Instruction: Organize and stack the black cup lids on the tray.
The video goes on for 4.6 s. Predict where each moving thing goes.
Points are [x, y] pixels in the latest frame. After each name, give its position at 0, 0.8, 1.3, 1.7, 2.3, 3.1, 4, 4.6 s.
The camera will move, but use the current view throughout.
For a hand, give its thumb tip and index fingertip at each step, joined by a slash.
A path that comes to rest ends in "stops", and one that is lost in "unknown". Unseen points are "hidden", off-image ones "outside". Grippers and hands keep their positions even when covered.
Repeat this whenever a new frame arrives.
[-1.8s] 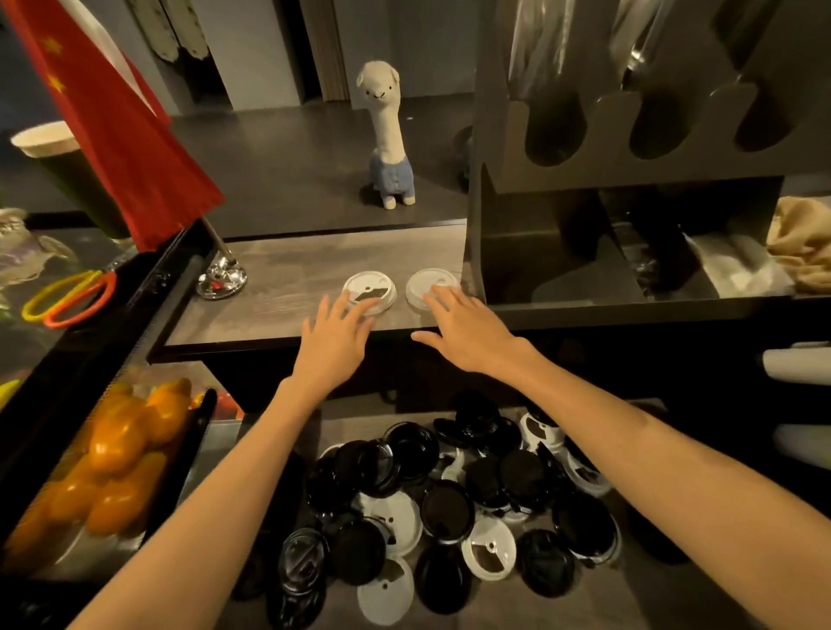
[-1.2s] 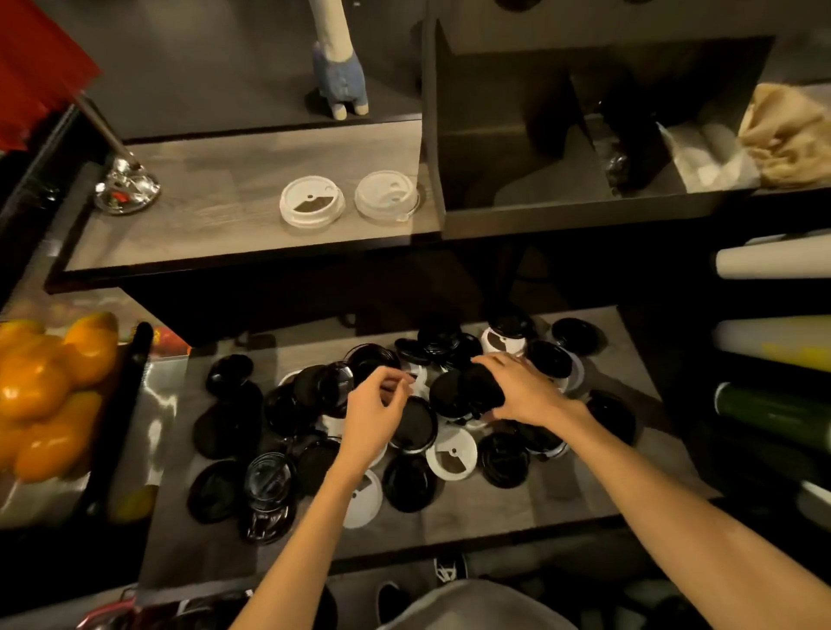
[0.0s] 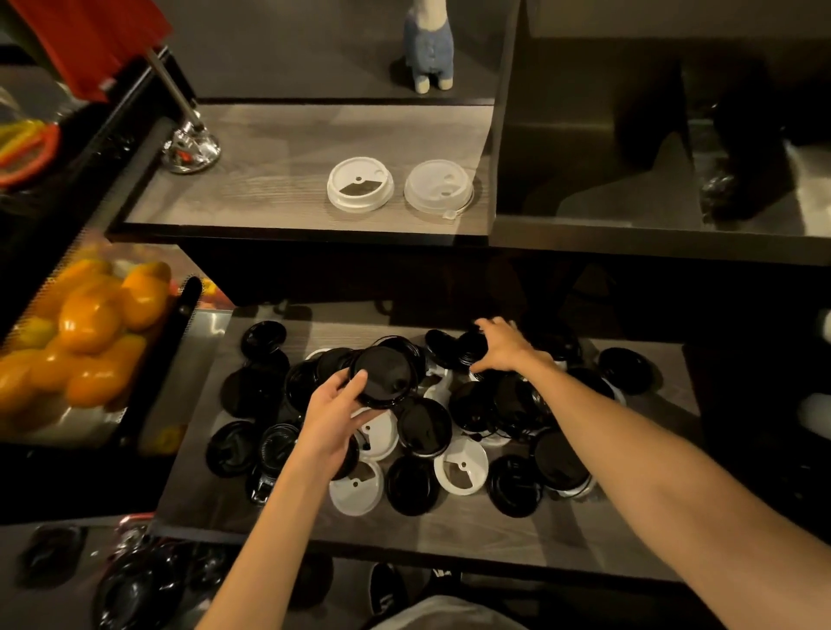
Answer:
matte black cup lid: [382, 374] [355, 332] [243, 205] [230, 201] [230, 190] [218, 188] stops
glossy black cup lid: [474, 347] [435, 344] [286, 192] [277, 190] [288, 189] stops
glossy black cup lid: [278, 447] [278, 447] [278, 447] [278, 447] [278, 447] [278, 447] [284, 454] [318, 414]
left hand: [363, 375]/[367, 368] [326, 330]/[332, 320] [202, 192]/[205, 175] [202, 181]/[195, 163] [210, 188]/[197, 162] [230, 215]/[235, 182] [277, 407]/[293, 400] [273, 390]/[310, 378]
right hand: [470, 369]/[477, 320] [407, 376]/[439, 323] [261, 232]/[303, 192] [256, 216]/[290, 182] [323, 199]/[339, 149] [374, 212]/[417, 169] [347, 401]/[350, 343] [340, 405]/[367, 365]

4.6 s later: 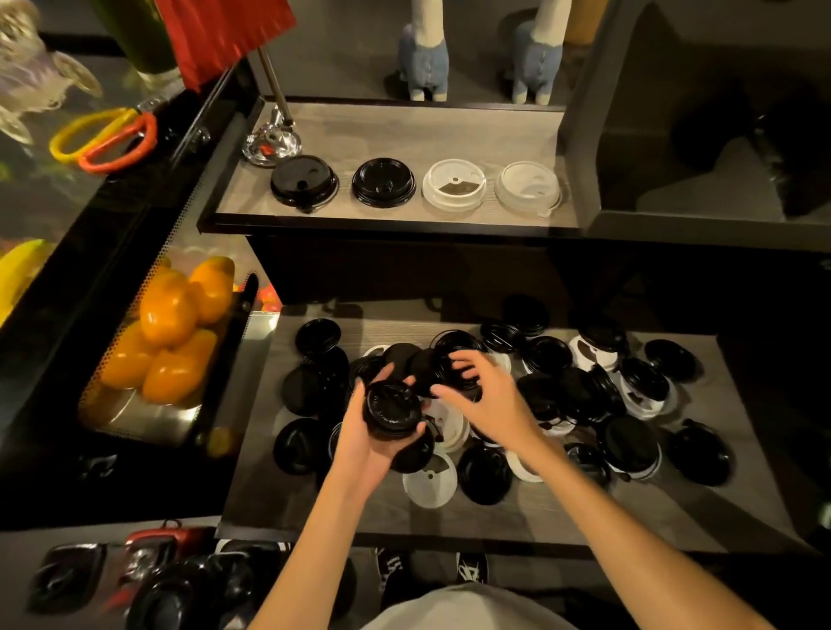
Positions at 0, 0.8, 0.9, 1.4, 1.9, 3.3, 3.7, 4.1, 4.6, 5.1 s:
glossy black cup lid: [392, 408] [398, 396] [410, 394] [416, 380] [426, 382] [340, 445] [382, 383] [370, 317] [266, 254] [250, 232]
glossy black cup lid: [449, 372] [429, 368] [423, 379] [426, 376] [437, 381] [339, 446] [382, 383] [369, 315] [261, 245] [243, 223]
matte black cup lid: hidden hidden hidden hidden hidden [411, 398] [412, 352] [400, 287] [332, 173] [310, 186]
left hand: [363, 381]/[393, 370] [377, 360]/[424, 369] [380, 354]/[433, 366] [395, 352]/[444, 357] [394, 336]/[460, 352] [326, 416]/[341, 407] [400, 358]/[407, 342] [370, 276]/[395, 270] [245, 206]/[275, 214] [229, 175]/[259, 185]
right hand: [435, 393]/[452, 355] [448, 402]/[416, 333] [450, 404]/[403, 342] [430, 405]/[417, 337] [452, 408]/[424, 342] [397, 432]/[407, 371] [404, 389]/[403, 320] [417, 307]/[389, 242] [331, 181]/[322, 138] [297, 184]/[298, 149]

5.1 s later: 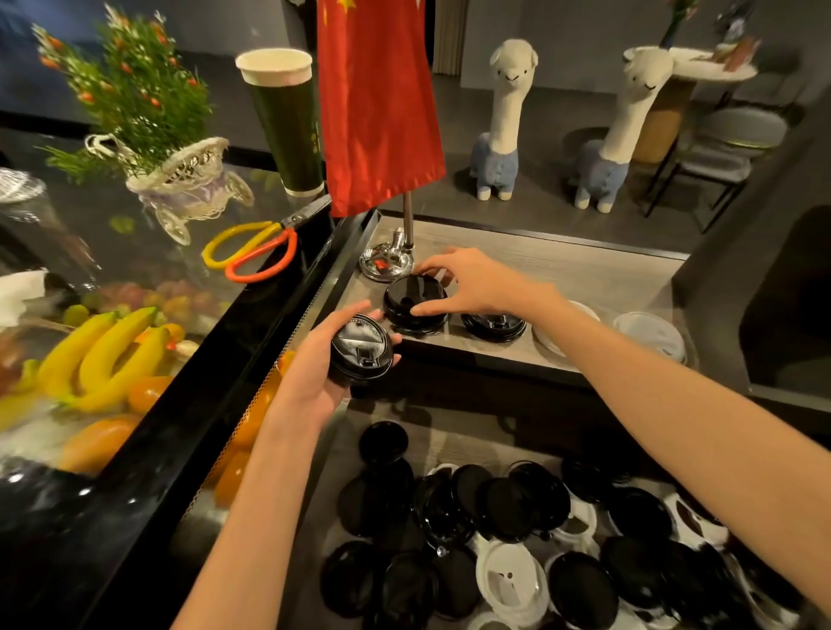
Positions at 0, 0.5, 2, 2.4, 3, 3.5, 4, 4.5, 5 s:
glossy black cup lid: [361, 351] [364, 350] [502, 302] [493, 312] hidden hidden hidden hidden hidden
glossy black cup lid: [361, 347] [364, 346] [504, 297] [494, 308] stops
matte black cup lid: [473, 490] [473, 490] [473, 490] [473, 490] [473, 490] [472, 493] [501, 463] [527, 481] [562, 490]
matte black cup lid: [505, 507] [505, 507] [505, 507] [505, 507] [505, 507] [507, 510] [574, 481] stops
left hand: [367, 310]/[383, 313] [362, 306]/[375, 311] [415, 278]/[442, 294] [441, 296]/[455, 301] [452, 436]/[457, 434] [471, 491]/[459, 469] [490, 456]/[486, 458] [522, 454]/[544, 450] [533, 449]/[569, 450]
right hand: [414, 309]/[415, 270] [427, 313]/[410, 273] [500, 321]/[495, 271] [492, 333]/[484, 279] [519, 474]/[516, 443] [507, 539]/[503, 469] [566, 508]/[581, 444] [569, 521]/[583, 424] [579, 528]/[577, 436]

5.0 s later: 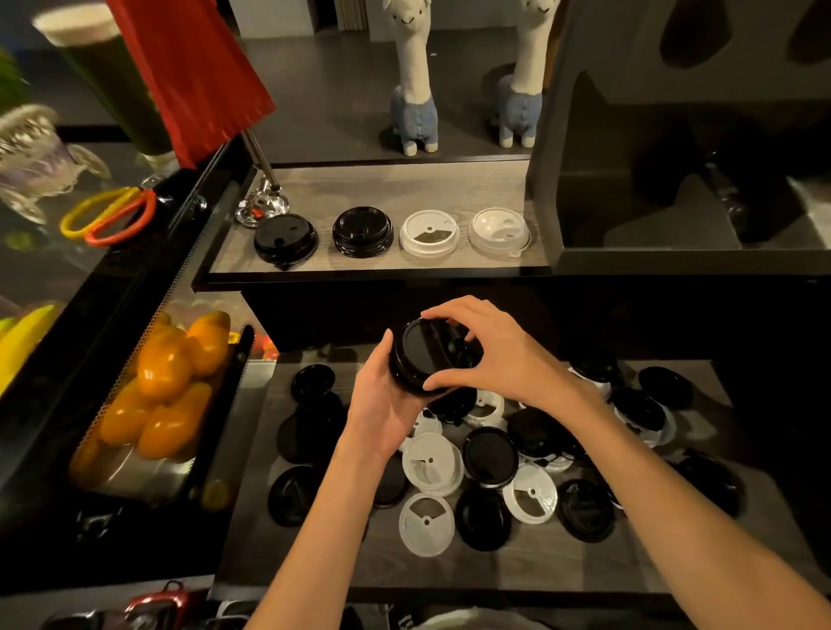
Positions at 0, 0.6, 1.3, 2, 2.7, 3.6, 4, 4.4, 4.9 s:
matte black cup lid: [418, 360] [405, 354] [313, 235] [270, 226] hidden hidden hidden hidden hidden
matte black cup lid: [427, 351] [410, 348] [313, 228] [271, 221] [283, 235] stops
black cup lid: hidden hidden hidden hidden hidden [326, 455] [355, 402] [371, 409] [375, 401]
matte black cup lid: hidden hidden [364, 420] [364, 420] [364, 420] [363, 418] [389, 395] [406, 370] [389, 383]
left hand: [392, 334]/[430, 331] [412, 343]/[418, 329] [308, 225]/[303, 219] [242, 212]/[242, 210] [237, 229]/[222, 216] [307, 441]/[313, 435] [350, 388]/[357, 375] [357, 381]/[390, 376] [358, 368]/[392, 367]
right hand: [426, 381]/[423, 313] [420, 380]/[412, 311] [335, 249]/[313, 185] [278, 235]/[275, 193] [280, 232]/[282, 190] [365, 444]/[359, 401] [366, 418]/[368, 367] [395, 396]/[403, 347] [386, 408]/[387, 349]

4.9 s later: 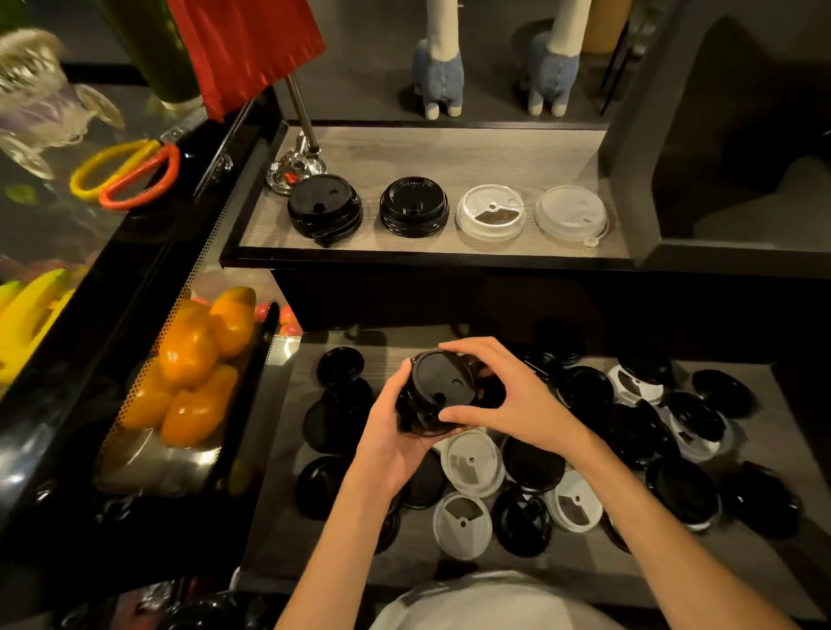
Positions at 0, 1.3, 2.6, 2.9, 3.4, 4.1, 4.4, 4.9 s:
black cup lid: [426, 401] [409, 323] [322, 209] [322, 210] hidden hidden hidden hidden
matte black cup lid: [441, 382] [420, 314] [323, 200] stops
matte black cup lid: [348, 400] [348, 400] [348, 400] [348, 400] [341, 404] [349, 409] [353, 393] [373, 374]
glossy black cup lid: [339, 368] [339, 368] [339, 368] [339, 368] [339, 368] [360, 373] [399, 363] [434, 346]
left hand: [408, 364]/[445, 364] [355, 282]/[417, 279] [274, 214]/[281, 206] [279, 216]/[284, 205] [339, 423]/[322, 404] [365, 431]/[339, 392] [377, 415]/[339, 374] [377, 384]/[368, 360]
right hand: [442, 412]/[442, 345] [420, 346]/[422, 274] [320, 212]/[309, 164] [325, 219]/[315, 162] [383, 391]/[378, 369] [370, 394]/[378, 372] [396, 384]/[404, 338] [433, 372]/[442, 323]

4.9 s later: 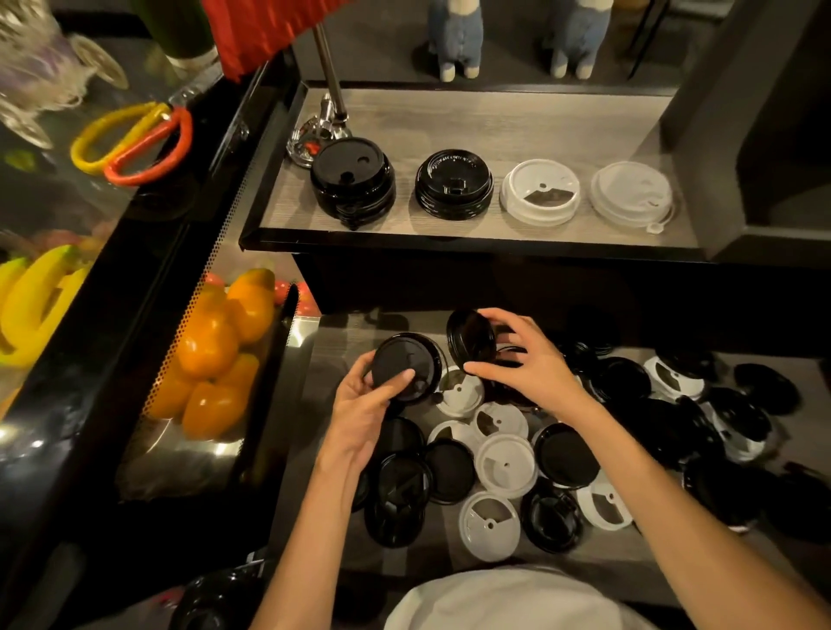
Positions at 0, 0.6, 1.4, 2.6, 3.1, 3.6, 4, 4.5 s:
matte black cup lid: [405, 368] [390, 303] [397, 227] [351, 168] [351, 177] [353, 177] [353, 170] [353, 170]
glossy black cup lid: [470, 339] [474, 192] [453, 177] [442, 183] stops
left hand: [411, 379]/[398, 352] [398, 290]/[414, 279] [388, 181]/[397, 179] [281, 162]/[307, 164] [282, 170]/[304, 156] [286, 188]/[294, 169] [348, 428]/[348, 408] [364, 489]/[355, 437]
right hand: [469, 367]/[478, 314] [482, 232]/[480, 147] [462, 195]/[446, 139] [331, 171]/[348, 119] [320, 184]/[349, 130] [342, 183]/[353, 132] [407, 398]/[374, 364] [412, 411]/[383, 370]

